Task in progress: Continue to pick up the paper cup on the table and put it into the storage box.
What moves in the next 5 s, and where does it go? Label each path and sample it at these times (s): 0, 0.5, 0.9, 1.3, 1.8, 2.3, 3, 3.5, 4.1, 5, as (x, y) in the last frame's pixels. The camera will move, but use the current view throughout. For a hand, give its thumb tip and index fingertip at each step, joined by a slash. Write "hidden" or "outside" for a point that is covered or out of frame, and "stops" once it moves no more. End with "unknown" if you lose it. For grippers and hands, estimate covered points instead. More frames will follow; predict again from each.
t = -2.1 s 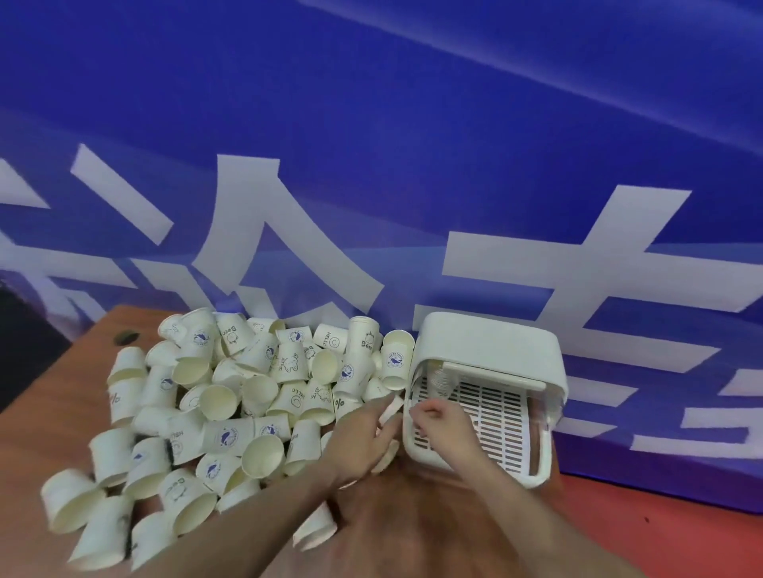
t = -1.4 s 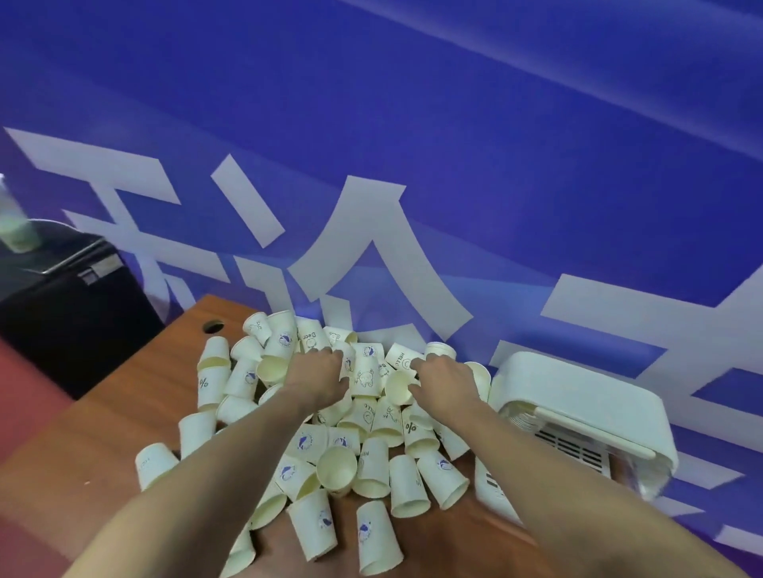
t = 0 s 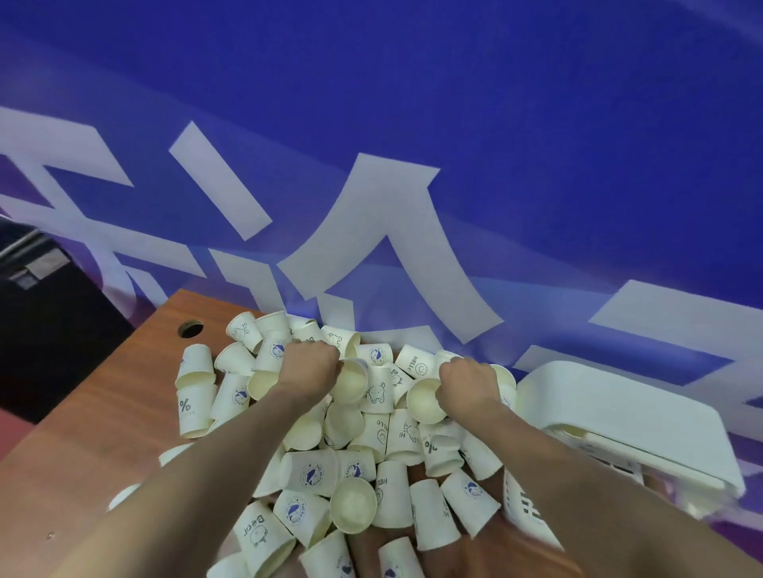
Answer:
white paper cup: (348, 380) (441, 426) (558, 502) (590, 502) (563, 493) (555, 503) (554, 511) hidden hidden hidden
white paper cup: (427, 402) (504, 451) (623, 532) (677, 551) (632, 514) (619, 509) (557, 495) (550, 496) stops
left hand: (337, 355)/(326, 363) (423, 396)/(407, 408) (535, 466)/(512, 467) (565, 471)/(545, 470) (543, 470)/(523, 461) (539, 480)/(513, 467) (477, 457)/(456, 457) (464, 452)/(440, 447) (450, 431)/(434, 388) (446, 382)/(430, 342)
right hand: (451, 381)/(448, 377) (535, 444)/(545, 447) (661, 532)/(683, 550) (724, 559)/(731, 564) (674, 519)/(678, 521) (663, 512)/(663, 518) (593, 503)/(596, 509) (581, 491)/(584, 493) (504, 474)/(497, 432) (465, 374)/(467, 367)

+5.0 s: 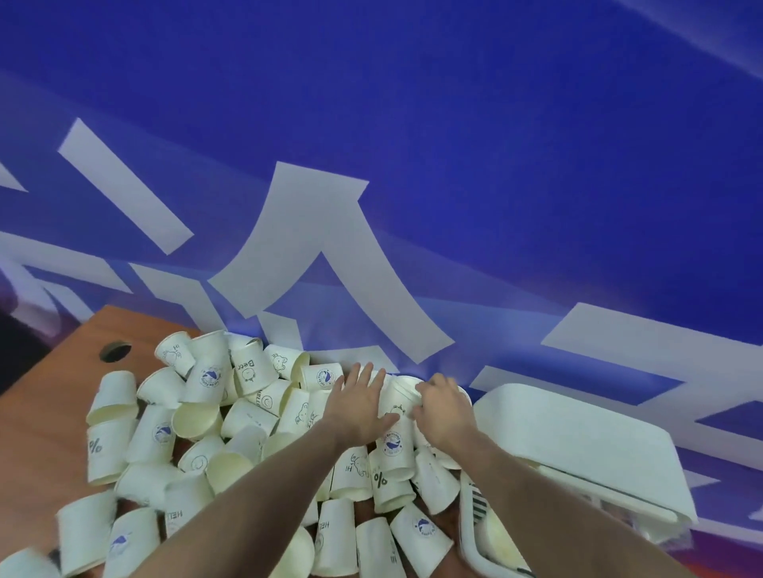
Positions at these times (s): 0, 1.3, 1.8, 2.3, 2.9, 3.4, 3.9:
white printed paper cup: (402, 397) (438, 396) (457, 424) (442, 419) (474, 471) (568, 552) outside
white paper cup: hidden (393, 403) (411, 402) (394, 404) (430, 437) (536, 533) (529, 537)
left hand: (395, 409)/(380, 363) (389, 428)/(377, 376) (394, 410)/(393, 390) (387, 404)/(380, 396) (427, 435)/(412, 432) (536, 551)/(508, 533) (528, 554)/(501, 539)
right hand: (416, 400)/(419, 391) (451, 400)/(449, 390) (476, 422)/(470, 415) (456, 414)/(451, 412) (504, 492)/(493, 487) (604, 575)/(591, 575) outside

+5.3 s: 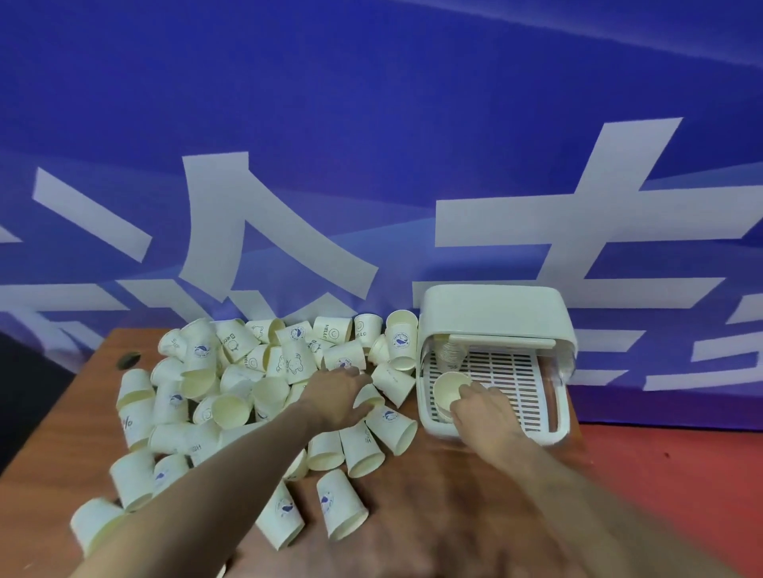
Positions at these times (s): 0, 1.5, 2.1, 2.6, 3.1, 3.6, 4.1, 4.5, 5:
paper cup with animal drawing: (298, 361) (298, 361) (296, 362) (299, 357) (324, 352) (310, 354) (342, 359) (402, 371) (456, 371)
paper cup with blue logo: (345, 358) (345, 358) (336, 352) (345, 350) (359, 355) (354, 357) (380, 380) (449, 390) (516, 405)
left hand: (372, 402)/(370, 376) (291, 356)/(284, 338) (291, 362)/(289, 351) (291, 379)/(307, 377) (297, 367)/(307, 364) (285, 353)/(290, 352) (324, 391)/(313, 385) (401, 397)/(386, 396) (455, 402)/(441, 403)
right hand: (466, 410)/(464, 415) (351, 360)/(361, 350) (347, 355)/(355, 357) (352, 351)/(358, 355) (368, 354)/(374, 358) (364, 356)/(369, 361) (393, 380)/(399, 382) (458, 395)/(465, 399) (529, 411)/(533, 415)

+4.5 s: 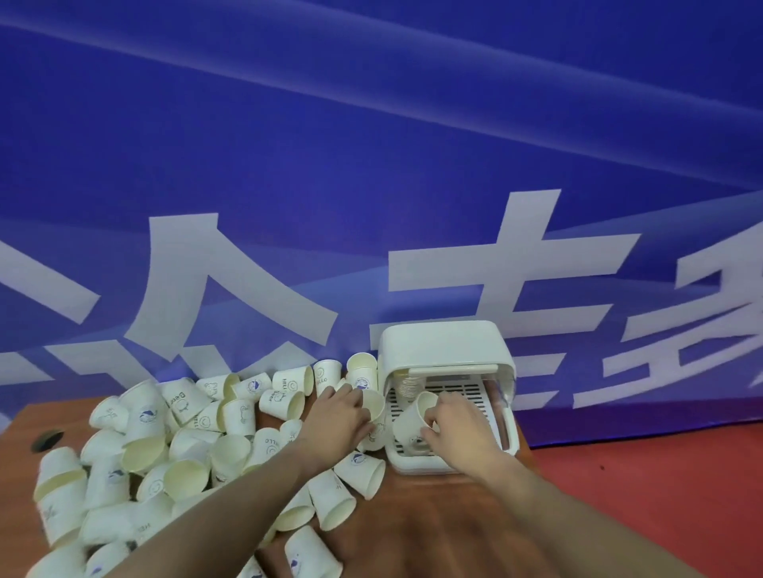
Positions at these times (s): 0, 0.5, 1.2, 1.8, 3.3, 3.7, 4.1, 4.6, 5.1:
paper cup with animal drawing: (370, 406) (418, 401) (425, 427) (417, 431) hidden hidden hidden hidden hidden
paper cup with blue logo: (414, 420) (473, 425) (476, 431) (425, 410) (418, 431) stops
white paper cup: (331, 499) (331, 499) (331, 499) (331, 499) (331, 499) (337, 490) (342, 491) (344, 448) (386, 406)
paper cup with blue logo: (360, 472) (360, 472) (360, 472) (360, 472) (360, 472) (360, 470) (349, 454) (368, 420) (433, 401)
paper cup with blue logo: (312, 554) (312, 554) (312, 554) (312, 554) (312, 554) (312, 554) (312, 554) (346, 521) (364, 473)
left hand: (371, 433)/(356, 433) (421, 431)/(408, 433) (425, 447)/(414, 434) (369, 427)/(361, 405) (332, 501)/(312, 500) (332, 492)/(315, 497) (323, 475)/(310, 480) (326, 439)/(313, 449) (365, 406)/(355, 422)
right hand: (423, 422)/(429, 425) (485, 427)/(488, 432) (488, 435)/(498, 445) (439, 422)/(434, 418) (360, 477)/(376, 487) (369, 482)/(371, 488) (362, 464)/(368, 471) (388, 428)/(393, 433) (448, 408)/(454, 414)

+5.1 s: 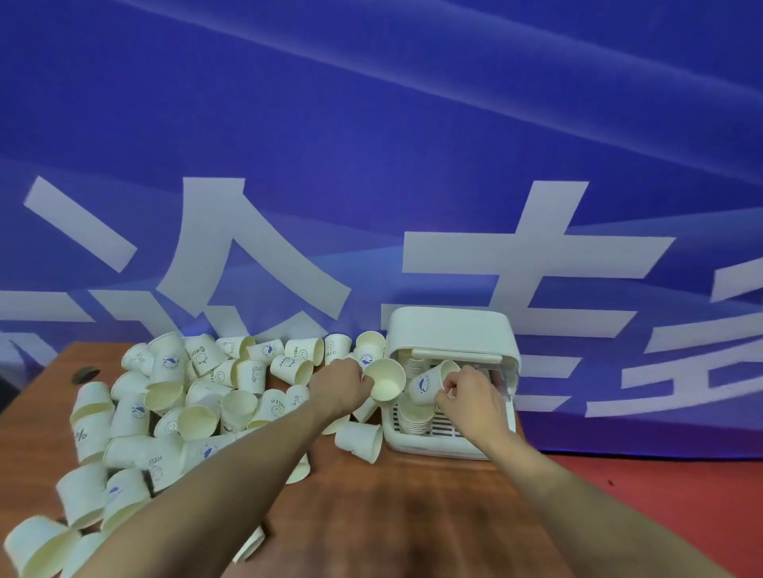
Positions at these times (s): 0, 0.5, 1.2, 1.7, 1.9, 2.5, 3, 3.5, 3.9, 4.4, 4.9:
white paper cup: (384, 380) (417, 386) (419, 402) (415, 413) hidden hidden hidden hidden hidden hidden hidden
paper cup with blue logo: (432, 383) (466, 391) (461, 390) (419, 386) (414, 392) (409, 402) (415, 403) stops
white paper cup: (199, 420) (199, 420) (199, 420) (199, 420) (199, 420) (199, 420) (199, 420) (199, 420) (197, 417) (202, 413) (207, 391)
paper cup with blue logo: (238, 410) (238, 410) (238, 410) (238, 410) (238, 410) (238, 410) (238, 410) (238, 410) (235, 408) (242, 410) (257, 382)
left hand: (363, 378)/(352, 391) (399, 379)/(389, 390) (400, 390)/(384, 396) (375, 395)/(359, 404) (351, 399)/(336, 409) (321, 399)/(308, 405) (237, 411)/(219, 425) (162, 431)/(141, 447) (171, 420)/(161, 435) (183, 412)/(171, 423) (190, 391)/(177, 403)
right hand: (444, 390)/(449, 396) (480, 395)/(486, 405) (474, 391)/(476, 398) (440, 419)/(446, 416) (440, 426)/(437, 421) (405, 406)/(402, 398) (309, 394)/(315, 388) (235, 406)/(239, 400) (231, 406)/(235, 402) (235, 405)/(241, 410) (253, 378)/(259, 380)

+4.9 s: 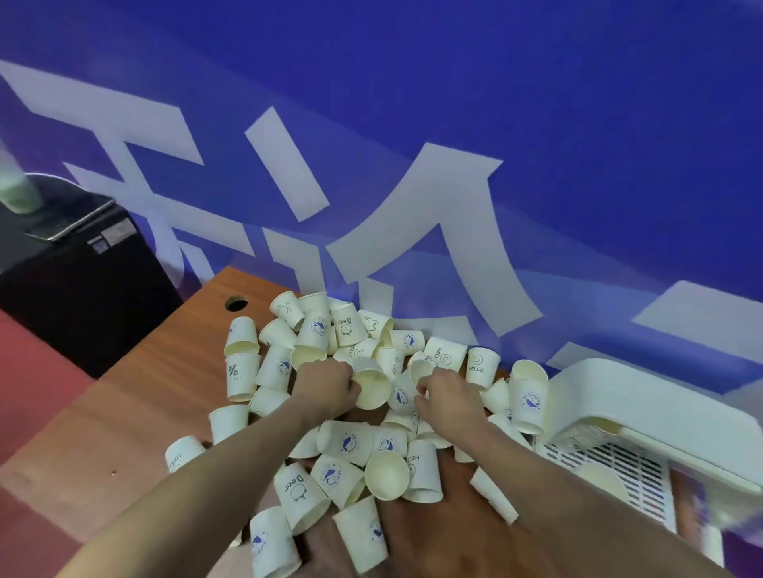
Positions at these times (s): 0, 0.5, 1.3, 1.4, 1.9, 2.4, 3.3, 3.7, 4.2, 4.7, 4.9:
white paper cup: (370, 385) (483, 427) (661, 500) (655, 502) (640, 512) (640, 523) hidden hidden hidden hidden hidden
paper cup with blue logo: (410, 386) (525, 427) (713, 555) (712, 565) (684, 551) (626, 469) (592, 470) (600, 474) (609, 479) (609, 479) hidden
left hand: (353, 379)/(338, 386) (459, 416)/(443, 426) (613, 475)/(606, 487) (613, 477)/(603, 488) (605, 480)/(582, 492) (582, 428)/(558, 440) (499, 445)/(473, 451) (468, 410)/(447, 416) (405, 385)/(388, 389) (393, 355)/(385, 339) (392, 353)/(383, 343)
right hand: (420, 390)/(422, 391) (555, 447)/(553, 447) outside outside outside (678, 499)/(671, 496) (621, 488)/(610, 475) (571, 438)/(566, 426) (488, 403)/(488, 402) (445, 377)/(449, 386) (437, 376)/(442, 387)

